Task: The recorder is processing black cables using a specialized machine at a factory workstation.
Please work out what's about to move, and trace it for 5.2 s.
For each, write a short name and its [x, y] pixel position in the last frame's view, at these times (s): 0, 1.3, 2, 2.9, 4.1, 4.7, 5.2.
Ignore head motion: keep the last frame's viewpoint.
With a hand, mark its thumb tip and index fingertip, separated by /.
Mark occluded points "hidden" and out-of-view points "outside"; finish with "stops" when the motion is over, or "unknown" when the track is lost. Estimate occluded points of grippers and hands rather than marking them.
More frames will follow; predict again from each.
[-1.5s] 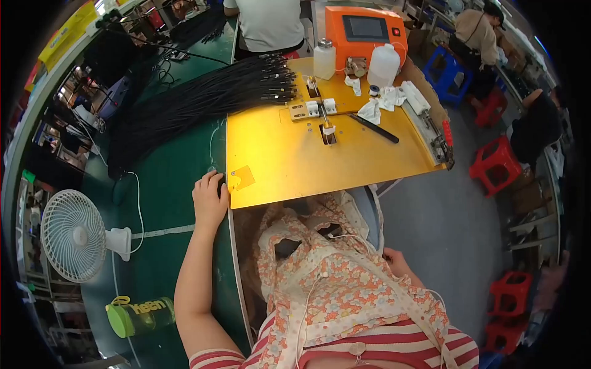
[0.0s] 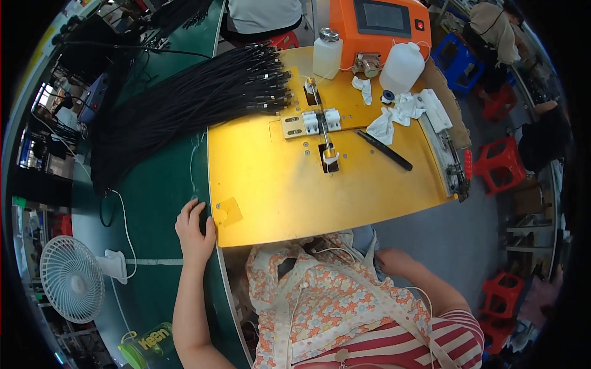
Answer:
left hand: [208, 220]/[202, 205] [208, 225]/[205, 212] [229, 114]/[235, 101] [308, 150]/[313, 132] [293, 145]/[308, 127] [298, 150]/[301, 145] [303, 153]/[305, 137]
right hand: [379, 262]/[377, 259] [419, 133]/[417, 126] [348, 135]/[346, 127] [333, 138]/[331, 133] [338, 129]/[338, 124] [334, 142]/[332, 132] [337, 142]/[334, 133]

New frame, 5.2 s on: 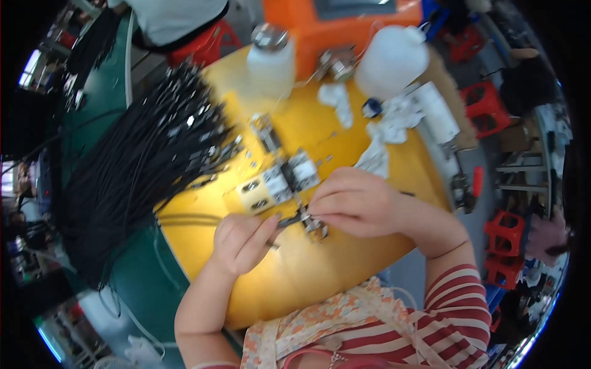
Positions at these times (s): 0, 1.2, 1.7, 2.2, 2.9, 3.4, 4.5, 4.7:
black USB cable: [199, 220] [190, 216] [189, 217] [188, 216] [188, 216] [189, 215] [189, 215] [190, 209]
right hand: [321, 219]/[315, 213] [398, 27]/[372, 8] [365, 31]/[348, 10] [370, 33]/[357, 14] [411, 29]/[391, 13] [397, 20]/[386, 12] [402, 13]/outside [434, 15]/outside

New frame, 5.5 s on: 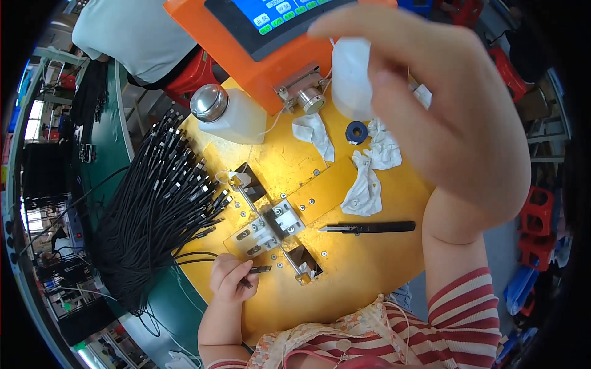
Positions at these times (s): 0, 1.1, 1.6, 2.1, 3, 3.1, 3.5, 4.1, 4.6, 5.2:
left hand: [252, 271]/[246, 265] [260, 265]/[254, 262] stops
right hand: [386, 77]/[337, 41] [313, 38]/[303, 19] [314, 38]/[298, 11] [359, 21]/outside [312, 39]/[293, 13] [314, 38]/[294, 15] [313, 35]/[294, 13] [352, 16]/outside [318, 28]/[302, 4] [346, 16]/outside

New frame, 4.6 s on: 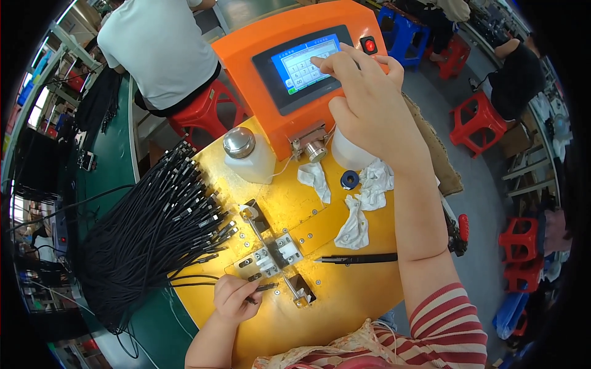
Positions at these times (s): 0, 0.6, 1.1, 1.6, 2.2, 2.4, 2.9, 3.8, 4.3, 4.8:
right hand: [336, 93]/[327, 72] [357, 84]/[348, 61] [348, 88]/[340, 65] [343, 88]/[336, 66] [342, 88]/[336, 65] [343, 88]/[337, 65] [343, 88]/[337, 65] [354, 88]/[346, 68] [365, 87]/[359, 66] [363, 92]/[355, 75]

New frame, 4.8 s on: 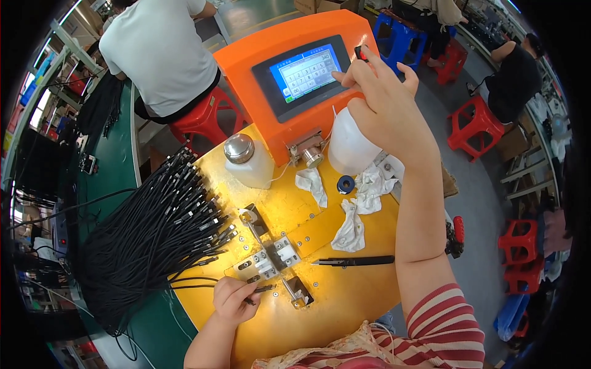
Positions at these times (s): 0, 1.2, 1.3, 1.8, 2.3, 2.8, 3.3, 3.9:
black USB cable: [198, 279] [199, 280] [199, 280] [199, 277] [199, 280] [203, 286] [209, 304] [208, 303]
left hand: [258, 289]/[254, 285] [259, 292]/[255, 287] [256, 291]/[253, 289] [265, 284]/[258, 281] [261, 297]/[264, 292] [273, 293]/[268, 285] [284, 313]/[275, 314] [280, 310]/[281, 294]
right hand: [357, 99]/[350, 83] [378, 101]/[365, 88] [378, 113]/[372, 95] [290, 286]/[281, 279] [301, 295]/[293, 290] [295, 291]/[288, 286] [288, 322]/[280, 312] [289, 317]/[289, 309]

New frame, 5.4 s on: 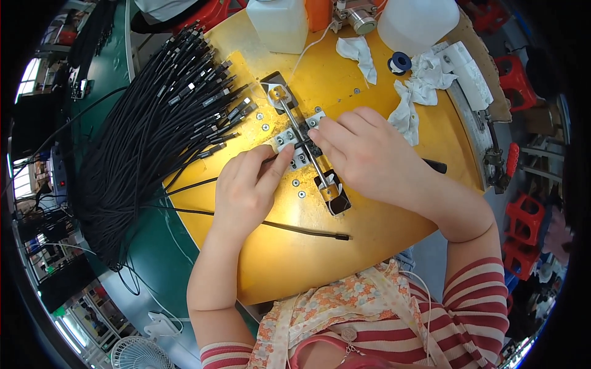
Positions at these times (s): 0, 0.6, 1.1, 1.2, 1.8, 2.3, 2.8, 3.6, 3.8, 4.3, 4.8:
black USB cable: [199, 184] [194, 182] [197, 208] [206, 228] [203, 233] stops
black USB cable: hidden hidden hidden hidden hidden hidden [184, 198] [196, 183] stops
left hand: [273, 170]/[289, 148] [274, 167]/[290, 145] [271, 213]/[267, 207] [285, 249]/[282, 243] [170, 162]/[151, 135] [159, 153]/[149, 132] [283, 184]/[286, 156] [290, 170]/[290, 152] [284, 172]/[290, 155] [285, 179]/[294, 161] [278, 172]/[293, 150]
right hand: [336, 154]/[320, 136] [341, 156]/[319, 137] [334, 152]/[335, 145] [332, 157]/[339, 156] [327, 243]/[324, 240] [329, 224]/[316, 220] [336, 190]/[324, 176] [330, 162]/[324, 152] [331, 165]/[327, 158] [332, 169]/[328, 160] [326, 145]/[324, 139]

